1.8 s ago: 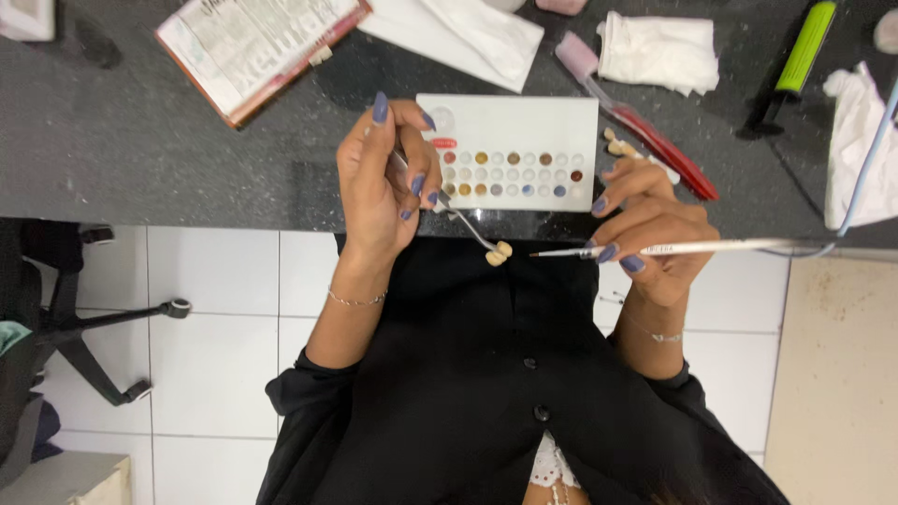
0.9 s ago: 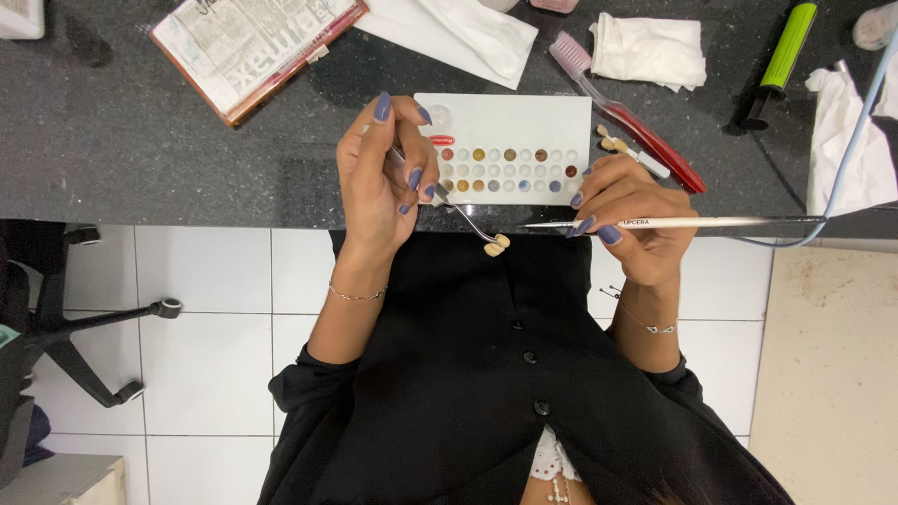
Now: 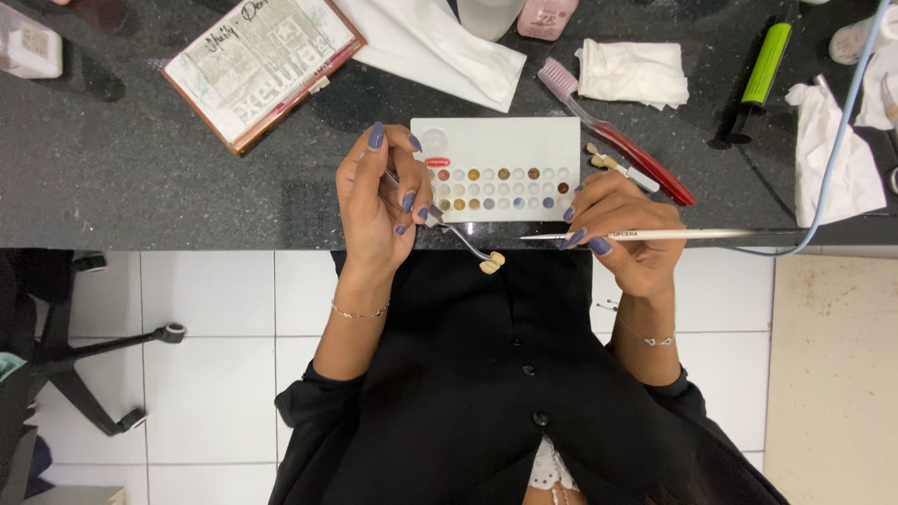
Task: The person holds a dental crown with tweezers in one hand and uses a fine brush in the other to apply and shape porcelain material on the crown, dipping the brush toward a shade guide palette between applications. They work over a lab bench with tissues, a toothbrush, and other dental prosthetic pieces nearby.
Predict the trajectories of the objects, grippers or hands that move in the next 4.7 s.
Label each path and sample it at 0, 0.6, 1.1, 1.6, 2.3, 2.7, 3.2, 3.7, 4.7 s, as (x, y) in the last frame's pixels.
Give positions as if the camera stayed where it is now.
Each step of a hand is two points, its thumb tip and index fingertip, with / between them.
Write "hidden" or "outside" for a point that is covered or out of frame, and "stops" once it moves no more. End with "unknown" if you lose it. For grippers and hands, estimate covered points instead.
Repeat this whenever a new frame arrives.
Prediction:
fine white-handled brush: (659, 234) (657, 231) (657, 232) (657, 233) (677, 207) (698, 209) (691, 208) (686, 216) (706, 208)
left hand: (371, 132)/(413, 154) (371, 129)/(412, 152) (369, 130)/(410, 154) (368, 129)/(407, 151) (365, 130)/(406, 153) (360, 132)/(401, 152) (353, 137)/(396, 155) (353, 139)/(397, 165) (360, 138)/(405, 165)
right hand: (588, 240)/(582, 235) (584, 239)/(578, 234) (582, 239)/(577, 233) (584, 240)/(577, 233) (633, 190)/(638, 176) (651, 210)/(618, 207) (625, 206)/(600, 201) (609, 205)/(593, 202) (636, 201)/(617, 201)

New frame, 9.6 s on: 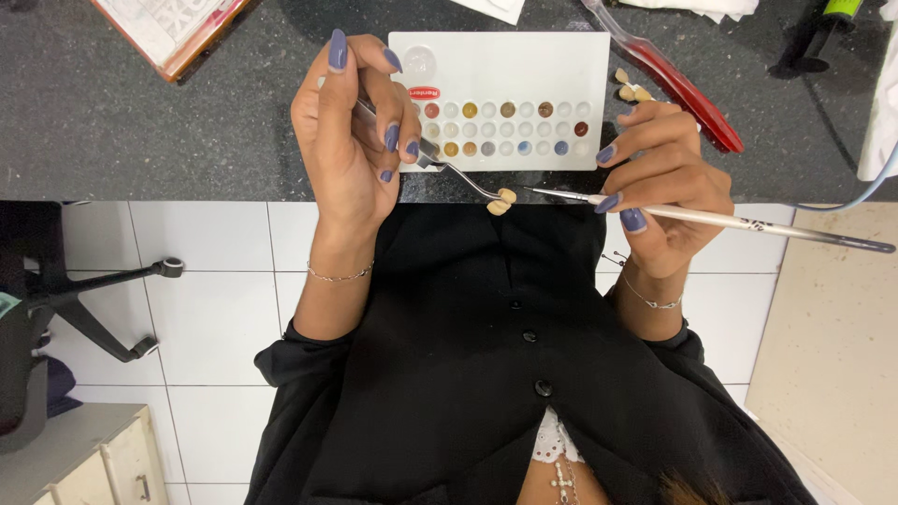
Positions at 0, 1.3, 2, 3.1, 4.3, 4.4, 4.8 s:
curved metal tweezers: (427, 151) (429, 183) (437, 191) (436, 177) (433, 180) stops
two-tooth dental crown: (501, 202) (486, 241) (488, 252) (493, 240) (491, 240) stops
fine white-handled brush: (704, 219) (613, 214) (624, 215) (630, 214) (626, 216) (624, 216) (588, 203)
left hand: (333, 57)/(397, 92) (341, 67)/(432, 95) (360, 73)/(439, 99) (356, 56)/(440, 83) (353, 60)/(436, 86) (354, 61)/(438, 84) (349, 55)/(432, 81)
right hand: (623, 209)/(617, 199) (561, 208)/(567, 199) (563, 212)/(560, 200) (563, 208)/(566, 197) (562, 207)/(564, 200) (564, 205)/(566, 198) (561, 170)/(561, 164)

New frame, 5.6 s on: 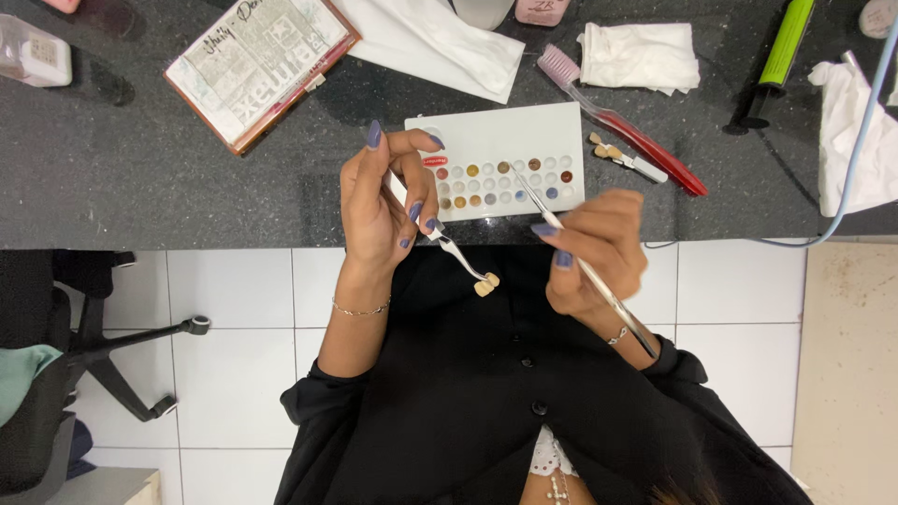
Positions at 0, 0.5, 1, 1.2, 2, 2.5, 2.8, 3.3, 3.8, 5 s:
two-tooth dental crown: (485, 285) (485, 285) (488, 283) (489, 284) (491, 281) (494, 283) (493, 283) (495, 277) (495, 274) (489, 259)
fine white-handled brush: (584, 267) (573, 247) (573, 245) (573, 244) (571, 242) (571, 241) (572, 242) (571, 241) (566, 242) (704, 202)
left hand: (372, 134)/(436, 149) (370, 134)/(438, 150) (374, 131)/(441, 145) (372, 133)/(440, 147) (380, 133)/(444, 146) (381, 135)/(449, 147) (379, 135)/(447, 146) (378, 135)/(447, 147) (376, 139)/(443, 152) (369, 139)/(402, 149)
right hand: (558, 248)/(550, 235) (542, 227)/(536, 211) (541, 221)/(533, 207) (543, 221)/(534, 207) (539, 219)/(532, 202) (539, 216)/(533, 200) (541, 216)/(535, 200) (539, 219)/(532, 199) (531, 217)/(526, 201) (660, 182)/(646, 176)

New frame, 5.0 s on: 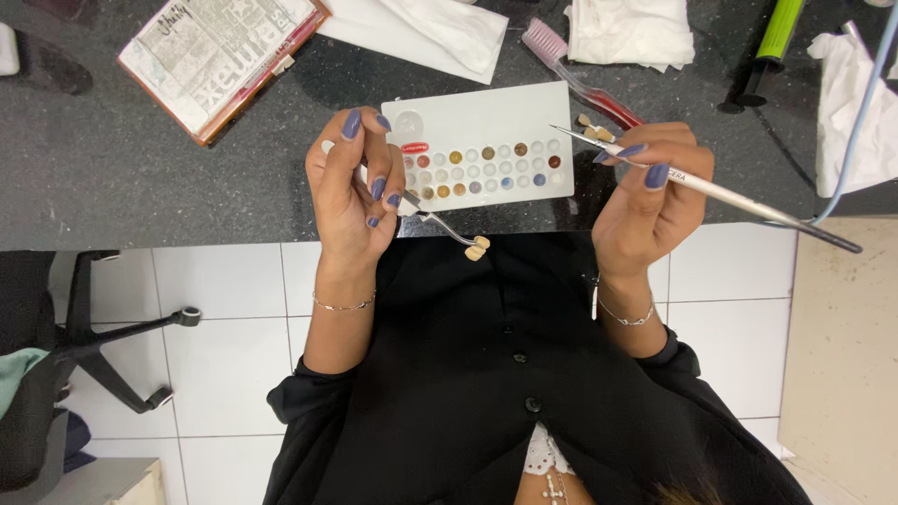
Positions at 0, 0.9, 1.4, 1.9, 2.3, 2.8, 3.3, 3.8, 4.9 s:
curved metal tweezers: (411, 205) (409, 210) (406, 209) (419, 216) (423, 221) (415, 215) (425, 223) (446, 216) (444, 206)
two-tooth dental crown: (477, 248) (477, 258) (473, 255) (489, 246) (484, 272) (474, 269) (479, 272) (490, 269) (495, 257)
fine white-handled brush: (697, 185) (709, 240) (594, 213) (608, 189) (722, 156) (692, 139) (676, 138) (714, 144) (680, 211)
left hand: (347, 124)/(383, 134) (352, 118)/(397, 115) (347, 124)/(386, 130) (385, 189)/(393, 147) (348, 158)/(385, 175) (330, 137)/(374, 168) (330, 140)/(381, 166) (375, 124)/(425, 163) (366, 127)/(417, 151)
right hand: (652, 165)/(638, 158) (700, 283)/(720, 223) (544, 175)/(536, 164) (565, 165)/(578, 146) (617, 169)/(620, 162) (598, 150)/(601, 155) (589, 151)/(595, 156) (624, 165)/(627, 154) (591, 243)/(577, 238)

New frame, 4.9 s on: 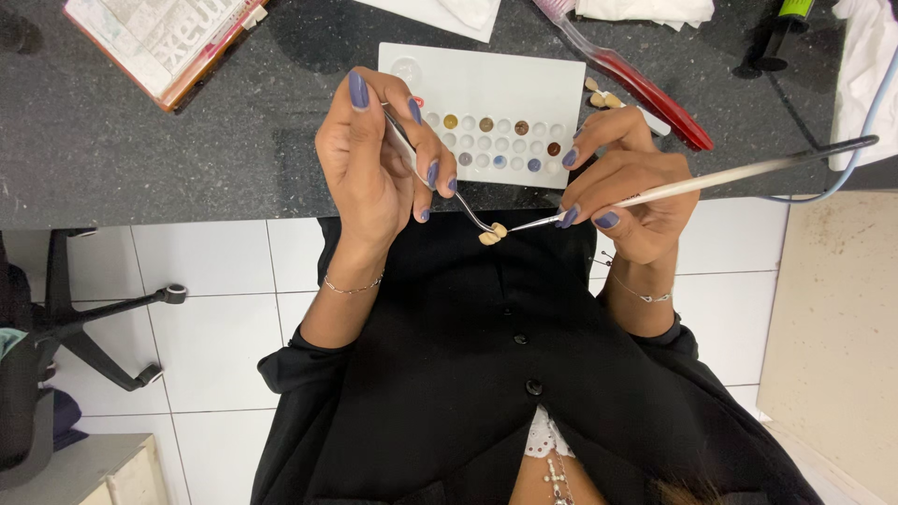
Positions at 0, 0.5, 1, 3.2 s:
curved metal tweezers: (438, 180) (438, 180) (438, 180) (431, 208)
two-tooth dental crown: (492, 234) (492, 234) (491, 234) (483, 255)
left hand: (352, 92)/(408, 120) (353, 94)/(409, 121) (353, 95)/(411, 122) (366, 131)/(415, 166)

